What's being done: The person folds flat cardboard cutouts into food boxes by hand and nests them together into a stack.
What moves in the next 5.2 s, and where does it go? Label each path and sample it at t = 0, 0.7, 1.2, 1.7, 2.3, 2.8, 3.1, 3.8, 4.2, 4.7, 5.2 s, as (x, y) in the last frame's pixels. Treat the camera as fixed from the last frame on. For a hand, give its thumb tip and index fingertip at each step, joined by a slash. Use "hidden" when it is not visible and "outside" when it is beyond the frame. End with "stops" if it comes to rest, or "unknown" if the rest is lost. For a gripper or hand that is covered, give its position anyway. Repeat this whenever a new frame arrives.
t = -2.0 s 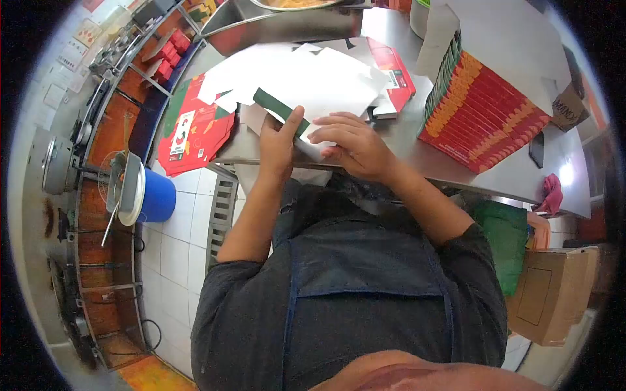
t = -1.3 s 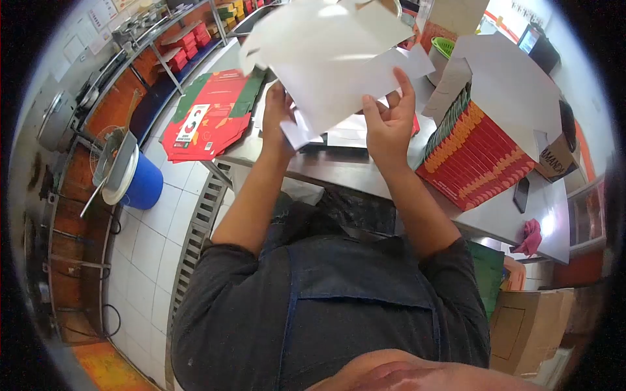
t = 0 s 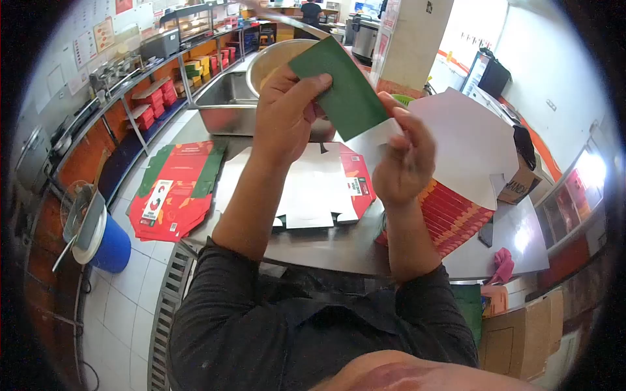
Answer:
red and green cardboard food box: (333, 78) (315, 84) (318, 91) (311, 90) (327, 91) (329, 87) (326, 96) (323, 94) (375, 139) (384, 79) (381, 76)
left hand: (318, 74)/(327, 59) (314, 85)/(323, 64) (311, 102)/(328, 85) (337, 116)/(338, 93) (344, 116)/(347, 96) (347, 112)/(346, 88) (352, 118)/(350, 92) (359, 118)/(366, 91) (352, 197)/(362, 186) (334, 143)/(343, 125) (341, 95)/(314, 46)
right hand: (378, 135)/(394, 108) (355, 157)/(362, 127) (355, 165)/(357, 143) (363, 166)/(370, 143) (365, 158)/(373, 145) (358, 158)/(369, 144) (356, 162)/(370, 142) (339, 151)/(361, 115) (399, 155)/(403, 110) (406, 118)/(415, 77) (449, 114)/(453, 102)

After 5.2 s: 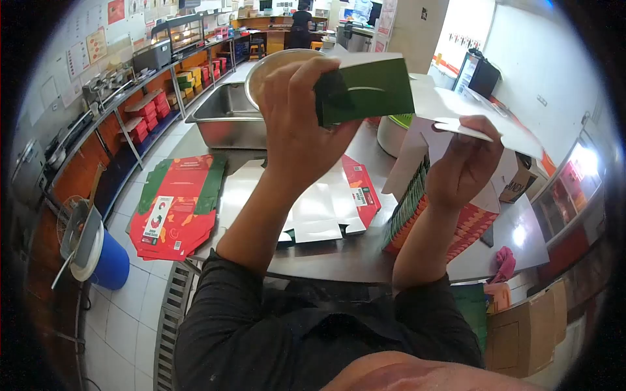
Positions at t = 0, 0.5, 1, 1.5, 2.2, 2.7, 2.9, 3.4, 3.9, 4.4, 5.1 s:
red and green cardboard food box: (401, 93) (403, 90) (411, 102) (411, 105) (395, 91) (353, 89) (312, 71) (367, 99) (351, 83) (416, 125) (407, 136)
left hand: (358, 110)/(337, 61) (361, 123)/(381, 114) (365, 127)/(392, 121) (369, 134)/(397, 126) (378, 128)/(389, 90) (279, 72)/(274, 53) (345, 117)/(271, 59) (378, 132)/(356, 79) (370, 133)/(333, 76) (375, 132)/(357, 80) (365, 174)/(397, 157)
right hand: (464, 130)/(467, 118) (419, 116)/(433, 103) (427, 114)/(433, 103) (427, 124)/(430, 107) (407, 129)/(417, 111) (425, 138)/(403, 120) (431, 125)/(416, 104) (381, 151)/(380, 129) (393, 126)/(407, 119) (375, 166)/(379, 140) (427, 146)/(420, 132)

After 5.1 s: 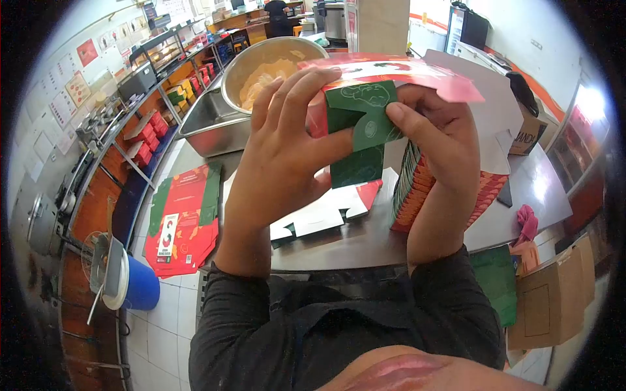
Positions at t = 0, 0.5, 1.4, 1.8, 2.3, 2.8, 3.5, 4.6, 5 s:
red and green cardboard food box: (367, 108) (367, 133) (363, 94) (324, 119) (327, 139) (537, 118) (494, 100) (424, 129) (423, 127)
stack of nested red food boxes: (425, 181) (425, 181) (425, 181) (425, 181) (425, 181) (425, 181) (433, 199) (426, 212) (430, 211)
left hand: (333, 160)/(359, 135) (341, 203)/(366, 174) (347, 149)/(354, 145) (328, 103)/(357, 114) (317, 84)/(333, 96) (395, 180)/(376, 119) (432, 186)/(424, 144) (428, 187)/(438, 175) (431, 189)/(438, 176)
right hand: (390, 114)/(381, 99) (391, 123)/(396, 111) (366, 116)/(356, 114) (363, 135)/(341, 116) (343, 119)/(320, 101) (544, 117)/(571, 93) (524, 69)/(515, 75) (424, 131)/(442, 123) (421, 129)/(436, 119)

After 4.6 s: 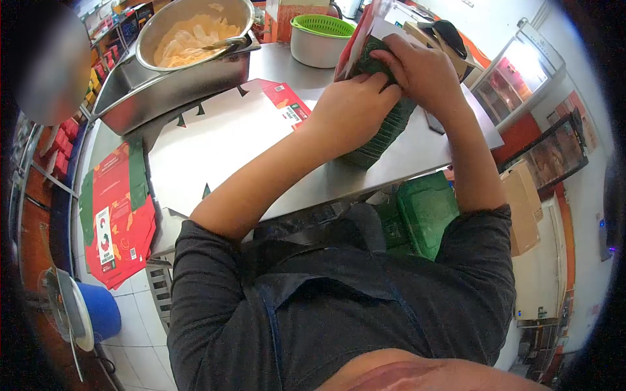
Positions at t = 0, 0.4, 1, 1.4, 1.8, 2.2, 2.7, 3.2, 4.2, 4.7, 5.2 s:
red and green cardboard food box: (374, 54) (374, 51) (371, 48) (371, 51) (361, 50) (368, 56) (364, 46) (383, 53) (393, 67) (386, 63) (382, 58)
stack of nested red food boxes: (381, 132) (385, 131) (361, 98) (376, 112) (378, 122) (387, 119) (380, 122) (387, 120) (392, 126) stops
left hand: (381, 107)/(390, 96) (384, 109)/(389, 97) (389, 112)/(395, 97) (375, 107)/(388, 97) (375, 102)/(389, 93) (369, 102)/(373, 87) (359, 99)/(364, 89) (374, 102)/(381, 75) (395, 87)/(382, 76) (393, 89)/(381, 77) (401, 98)/(393, 86)
right hand: (375, 55)/(391, 49) (374, 52)/(386, 45) (373, 47)/(381, 35) (384, 63)/(381, 45) (375, 64)/(376, 44) (387, 71)/(386, 58) (364, 58)/(368, 53) (369, 46)/(370, 55) (415, 51)/(414, 50) (410, 53)/(409, 50) (408, 53)/(404, 47)

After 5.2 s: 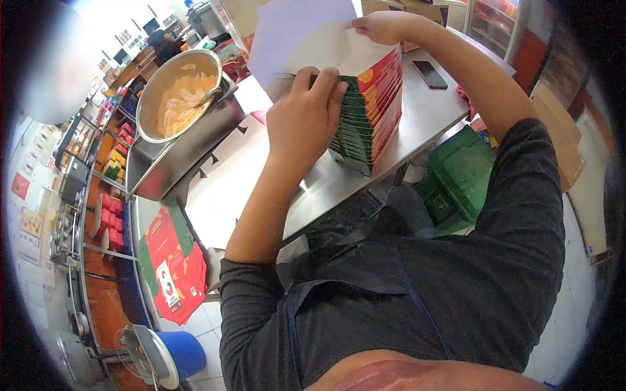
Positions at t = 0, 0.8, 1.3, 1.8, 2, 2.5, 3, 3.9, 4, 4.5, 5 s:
red and green cardboard food box: (333, 49) (346, 42) (363, 24) stops
red and green cardboard box cutout: (227, 181) (227, 181) (236, 176) (235, 172) (236, 173) (228, 163) (186, 167) (184, 53) (184, 40) (172, 84) (165, 111)
stack of nested red food boxes: (367, 108) (371, 89) (377, 69) stops
left hand: (343, 84)/(332, 77) (322, 132)/(305, 113) (290, 168)/(279, 161) (291, 169)/(276, 169) (289, 169)/(277, 170) (266, 166)/(255, 160) (142, 206)/(162, 174) (151, 98)/(177, 91) (170, 94)/(189, 100) (162, 98)/(161, 82) (167, 95)/(171, 82)
right hand: (359, 29)/(355, 25) (390, 27)/(390, 25) (344, 17)/(350, 12) (300, 157)/(299, 156) (298, 156)/(299, 156) (274, 138)/(268, 137) (227, 177)/(211, 183) (255, 23)/outside (250, 29)/(249, 7) (241, 59)/(229, 45) (233, 113)/(205, 94)

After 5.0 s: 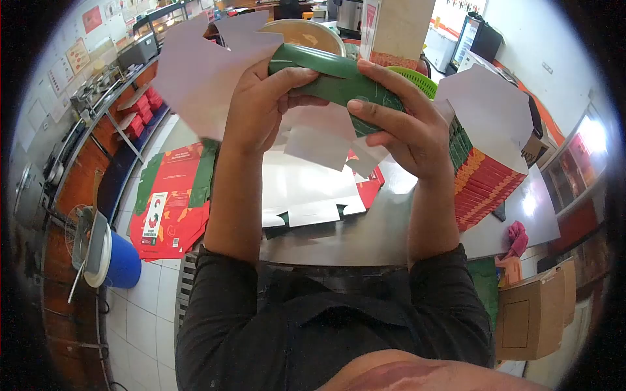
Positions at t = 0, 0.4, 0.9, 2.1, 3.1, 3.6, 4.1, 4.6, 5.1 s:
red and green cardboard box cutout: (298, 83) (310, 83) (319, 84) (300, 103) (311, 66) (369, 128) (410, 67) (403, 53) (403, 57)
left hand: (309, 65)/(319, 54) (338, 84)/(341, 73) (346, 87)/(349, 83) (344, 93)/(354, 83) (332, 72)/(341, 58) (343, 168)/(358, 155) (372, 102)/(335, 41) (352, 87)/(384, 80) (354, 93)/(396, 88)
right hand: (365, 149)/(352, 104) (371, 141)/(371, 102) (373, 141)/(372, 108) (373, 144)/(378, 108) (367, 131)/(419, 45) (399, 85)/(392, 73) (462, 75)/(461, 65) (422, 74)/(440, 63) (436, 76)/(435, 66)

